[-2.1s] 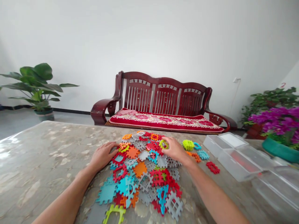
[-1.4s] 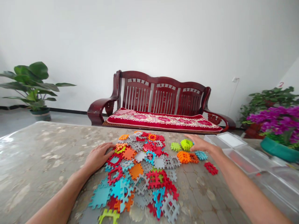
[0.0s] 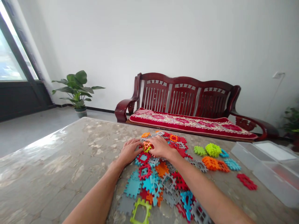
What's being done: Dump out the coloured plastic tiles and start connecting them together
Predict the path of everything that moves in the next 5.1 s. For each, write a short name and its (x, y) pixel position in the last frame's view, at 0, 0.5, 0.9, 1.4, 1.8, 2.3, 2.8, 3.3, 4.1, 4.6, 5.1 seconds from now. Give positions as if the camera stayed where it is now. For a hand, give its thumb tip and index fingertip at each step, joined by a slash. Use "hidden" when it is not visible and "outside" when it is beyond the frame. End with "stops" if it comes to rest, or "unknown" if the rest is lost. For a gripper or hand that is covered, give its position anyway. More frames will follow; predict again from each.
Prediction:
lime green cut-out tile: (148, 148) (150, 147) (163, 152) (162, 153) (195, 141) (213, 148) (211, 148) (210, 148) (210, 149) (212, 149) (215, 148)
left hand: (143, 149)/(144, 146) (140, 150)/(145, 146) (136, 151)/(145, 145) stops
right hand: (150, 150)/(145, 142) (153, 148)/(155, 150) (170, 149)/(166, 144) (167, 156)/(157, 148) (193, 146)/(191, 135) (216, 153)/(211, 140) (214, 154)/(206, 138) (214, 156)/(203, 139) (216, 156)/(203, 141) (218, 157)/(206, 139) (180, 149)/(172, 140)

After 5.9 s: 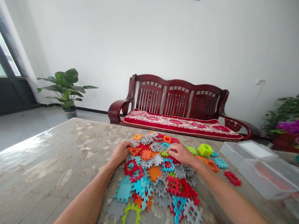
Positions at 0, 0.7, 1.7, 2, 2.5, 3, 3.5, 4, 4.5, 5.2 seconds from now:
lime green solid tile: (165, 153) (163, 152) (165, 149) (165, 149) (185, 141) (206, 147) stops
right hand: (170, 153)/(166, 154) (165, 156)/(164, 151) (172, 151)/(167, 143) (169, 154)/(160, 144) (183, 145)/(182, 136) (208, 146)/(209, 141) (206, 152)/(208, 141) (206, 151)/(205, 145) (204, 151)/(205, 138) (202, 151)/(200, 139)

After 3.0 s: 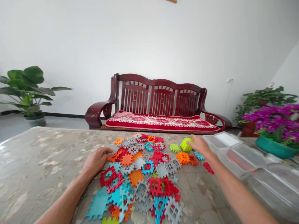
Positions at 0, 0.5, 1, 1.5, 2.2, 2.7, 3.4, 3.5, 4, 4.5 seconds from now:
right hand: (189, 142)/(190, 137) (188, 147)/(190, 137) (188, 146)/(186, 141) (186, 146)/(187, 134) (185, 146)/(182, 136) (164, 173)/(156, 169) (158, 180)/(155, 173) (158, 178)/(155, 174) (157, 169)/(156, 170) (157, 170)/(156, 173)

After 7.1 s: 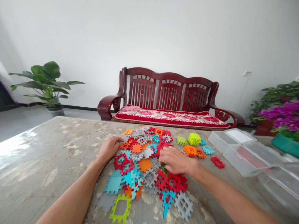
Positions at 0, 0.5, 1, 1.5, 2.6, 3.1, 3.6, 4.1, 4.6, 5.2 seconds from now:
olive green frame tile: (163, 168) (161, 161) (161, 164) (161, 146) (180, 139) stops
lime green square frame tile: (121, 208) (121, 208) (121, 208) (121, 208) (121, 208) (121, 208) (120, 209) (119, 196) (145, 156) (148, 153)
right hand: (168, 165)/(164, 166) (168, 151)/(163, 153) (164, 162)/(160, 157) (164, 149)/(162, 147) (181, 143)/(180, 136) (164, 157)/(161, 151) outside/(123, 203) (123, 193)/(123, 195) (143, 158)/(142, 148) (150, 156)/(145, 145)

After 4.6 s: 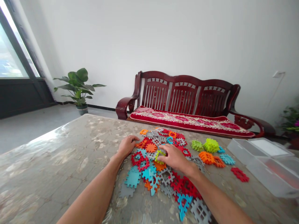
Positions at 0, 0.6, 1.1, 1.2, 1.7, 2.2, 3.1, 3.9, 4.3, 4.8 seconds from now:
lime green square frame tile: (160, 156) (163, 153) (205, 143) (212, 142) stops
blue triangle tile: (184, 203) (184, 203) (184, 203) (184, 203) (184, 203) (175, 194) hidden hidden hidden hidden
heap of coloured plastic tiles: (160, 163) (160, 163) (160, 163) (160, 163) (164, 163) (163, 160) (159, 157) (155, 156) (154, 155) (156, 154)
left hand: (133, 142)/(138, 141) (134, 142)/(138, 141) (134, 142)/(138, 141) (134, 141)/(138, 140) (166, 171)/(168, 156) (169, 189)/(175, 179) (184, 211)/(188, 184) (175, 191)/(177, 182) (168, 177)/(171, 179) (158, 144)/(164, 139)
right hand: (159, 158)/(158, 148) (165, 157)/(161, 146) unknown

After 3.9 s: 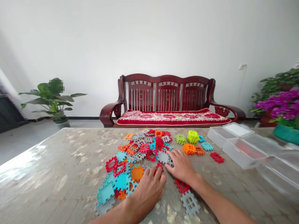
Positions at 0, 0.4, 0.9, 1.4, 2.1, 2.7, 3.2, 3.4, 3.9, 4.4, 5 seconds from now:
grey four-pane window tile: (190, 203) (190, 203) (190, 203) (190, 203) (190, 203) (190, 203) (192, 213) (172, 194) (152, 170) (150, 172) (150, 172)
heap of coloured plastic tiles: (142, 158) (141, 157) (142, 156) (139, 157) (135, 155) stops
left hand: (162, 187)/(163, 178) (153, 176)/(157, 177) (141, 146)/(148, 140) (131, 195)/(136, 169) (126, 158)/(128, 149) (147, 176)/(152, 159) outside/(198, 208) (174, 206)/(176, 189) (154, 173)/(153, 163) (111, 148)/(113, 144) (112, 146)/(113, 145)
right hand: (167, 165)/(166, 154) (170, 162)/(166, 150) (164, 145)/(165, 137) (148, 153)/(147, 144) (151, 156)/(149, 152) (161, 146)/(157, 146) (165, 142)/(160, 145) (165, 143)/(161, 145) (163, 145)/(160, 149) (164, 147)/(162, 145) (163, 148)/(162, 148)

